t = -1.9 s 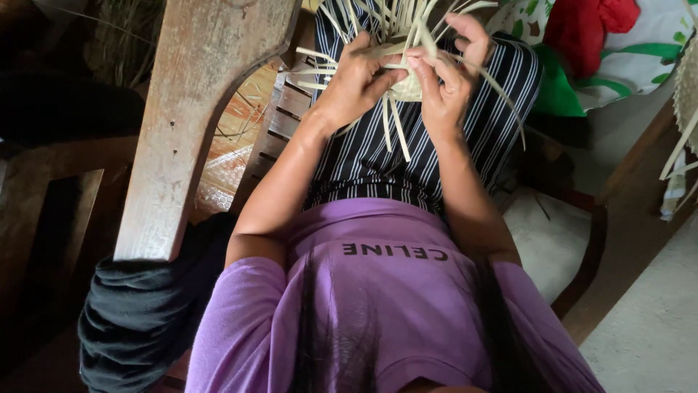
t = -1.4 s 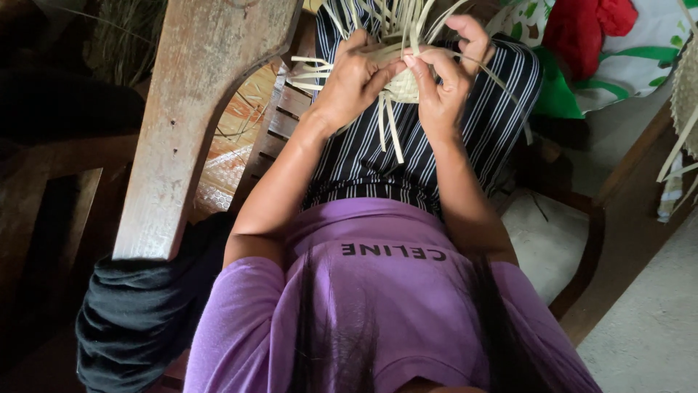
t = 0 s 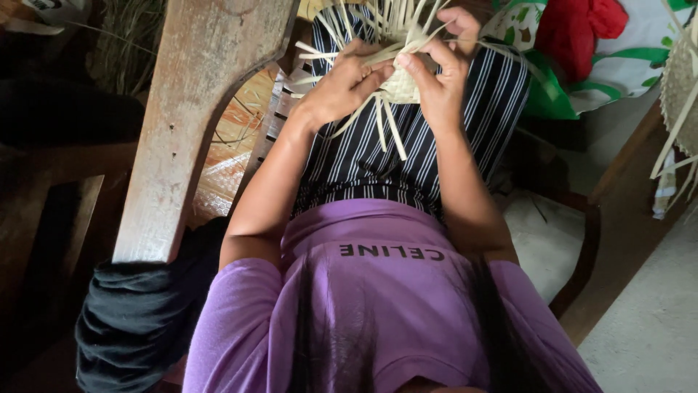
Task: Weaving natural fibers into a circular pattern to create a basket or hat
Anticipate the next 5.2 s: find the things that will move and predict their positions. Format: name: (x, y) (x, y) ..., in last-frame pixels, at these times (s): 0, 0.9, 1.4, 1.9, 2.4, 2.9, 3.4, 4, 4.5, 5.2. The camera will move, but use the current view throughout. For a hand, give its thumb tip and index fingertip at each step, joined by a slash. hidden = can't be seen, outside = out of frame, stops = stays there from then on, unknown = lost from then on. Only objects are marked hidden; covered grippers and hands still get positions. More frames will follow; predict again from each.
small partly woven straw basket: (399, 69) (394, 84) (390, 80) (386, 82) (390, 86) (389, 91) (388, 93) (383, 86) (375, 86) (378, 91)
left hand: (393, 77)/(401, 73) (393, 94)/(395, 86) (388, 80)/(388, 74) (379, 85)/(385, 79) (379, 90)/(385, 93) (395, 103)/(400, 90) (393, 88)/(401, 74) (382, 71)/(388, 71) (375, 89)/(369, 81) (374, 80)/(356, 69)
right hand: (397, 56)/(406, 36) (400, 75)/(400, 69) (399, 63)/(401, 59) (376, 99)/(383, 93) (395, 74)/(401, 67) (393, 69)/(398, 65) (391, 77)/(399, 70) (379, 94)/(388, 91) (384, 88)/(383, 67) (388, 86)/(393, 85)

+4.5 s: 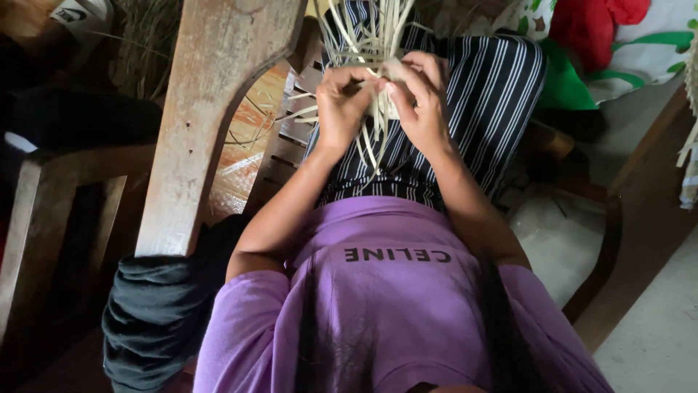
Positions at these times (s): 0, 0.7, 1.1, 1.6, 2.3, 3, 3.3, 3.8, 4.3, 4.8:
small partly woven straw basket: (382, 82) (384, 87) (379, 91) (376, 91) (383, 99) (384, 98) (384, 100) (379, 103) stops
left hand: (381, 85)/(375, 77) (380, 76)/(362, 65) (340, 39)/(343, 44) (363, 71)/(361, 72) (371, 91)/(369, 93) (367, 111)/(387, 95) (371, 116)/(378, 107) (370, 106)/(364, 119) (360, 104)/(362, 109) (365, 105)/(369, 108)
right hand: (391, 84)/(390, 63) (394, 81)/(399, 80) (390, 82)/(382, 78) (393, 82)/(384, 80) (381, 113)/(384, 111) (386, 107)/(380, 109) (387, 98)/(390, 102) (396, 86)/(401, 95) (377, 130)/(381, 96) (383, 102)/(381, 94)

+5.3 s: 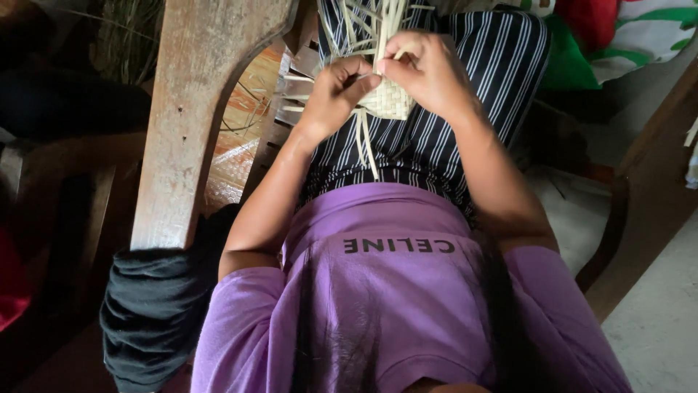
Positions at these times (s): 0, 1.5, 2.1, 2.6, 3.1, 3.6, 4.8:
small partly woven straw basket: (384, 85) (380, 56) (370, 52) (363, 60) (365, 48) (361, 56) (363, 63)
left hand: (380, 77)/(374, 89) (370, 57)/(377, 61) (366, 63)/(366, 60) (364, 69)/(355, 76) (372, 46)/(360, 59) (358, 56)/(356, 69) (367, 66)/(372, 61)
right hand: (380, 62)/(388, 73) (381, 54)/(385, 55) (379, 64)/(374, 60) (369, 38)/(370, 37) (368, 73)/(360, 75) (377, 74)/(379, 69) (372, 48)/(381, 48)

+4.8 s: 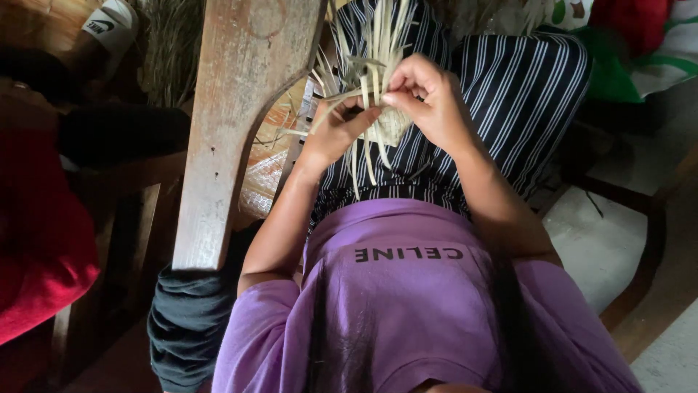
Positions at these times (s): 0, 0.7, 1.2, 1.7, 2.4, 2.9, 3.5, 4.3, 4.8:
small partly woven straw basket: (377, 108) (381, 116) (366, 101) (376, 80) (376, 72) (370, 88) (364, 89) (384, 91) (377, 106)
left hand: (381, 110)/(386, 106) (383, 125)/(389, 117) (356, 95)/(357, 116) (374, 101)/(365, 95) (369, 91)/(360, 79) (368, 75)/(370, 74) (274, 108)/(259, 77) (362, 86)/(369, 76) (348, 103)/(347, 110)
right hand: (386, 93)/(394, 94) (380, 101)/(379, 100) (361, 115)/(374, 110) (387, 204)/(370, 201) (412, 107)/(404, 111) (380, 74)/(380, 73) (372, 82)/(365, 73) (315, 245)/(260, 211) (430, 98)/(433, 73)

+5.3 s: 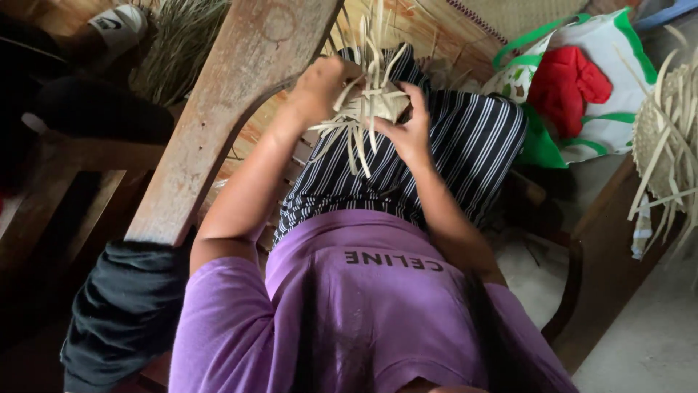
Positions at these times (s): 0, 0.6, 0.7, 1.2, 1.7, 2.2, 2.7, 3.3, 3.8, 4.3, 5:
small partly woven straw basket: (377, 100) (448, 94) (444, 99) (446, 94) (452, 77) (437, 76) (443, 78) (439, 84) (443, 83) (442, 80) (439, 85)
left hand: (354, 90)/(362, 91) (427, 96)/(439, 99) (430, 98)/(439, 104) (452, 89)/(451, 95) (428, 73)/(431, 83) (408, 80)/(414, 84) (417, 79)/(425, 84) (421, 92)/(430, 86) (431, 94)/(436, 88) (433, 94)/(441, 92) (411, 97)/(426, 92)
right hand: (370, 120)/(396, 86) (445, 127)/(475, 84) (468, 116)/(485, 82) (445, 105)/(461, 89) (489, 90)/(486, 68) (504, 97)/(487, 83) (478, 96)/(477, 88) (445, 99)/(446, 93) (435, 101)/(443, 102) (431, 103)/(446, 97) (430, 100)/(428, 103)

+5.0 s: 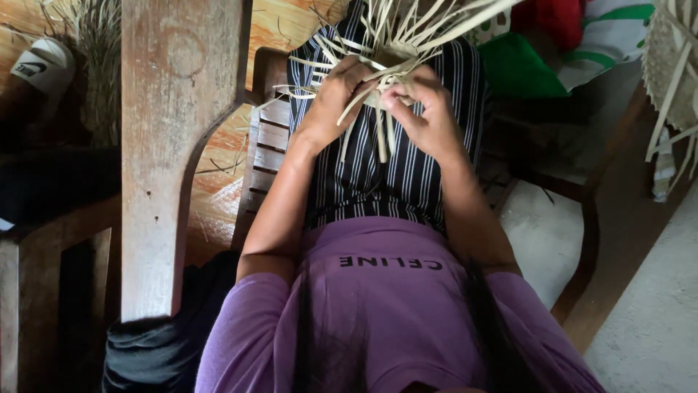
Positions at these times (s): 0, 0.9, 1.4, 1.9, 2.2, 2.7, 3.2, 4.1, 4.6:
left hand: (366, 94)/(380, 85) (375, 103)/(384, 98) (378, 94)/(395, 82) (374, 100)/(381, 85) (374, 102)/(378, 97) (375, 98)/(379, 88) (379, 105)/(380, 100) (369, 95)/(369, 103) (366, 84)/(352, 106)
right hand: (385, 100)/(385, 100) (384, 100)/(386, 99) (384, 96)/(384, 95) (379, 94)/(380, 95) (383, 93)/(387, 98) (378, 97)/(389, 96) (384, 97)/(385, 97) (404, 97)/(411, 99) (430, 82)/(434, 76)

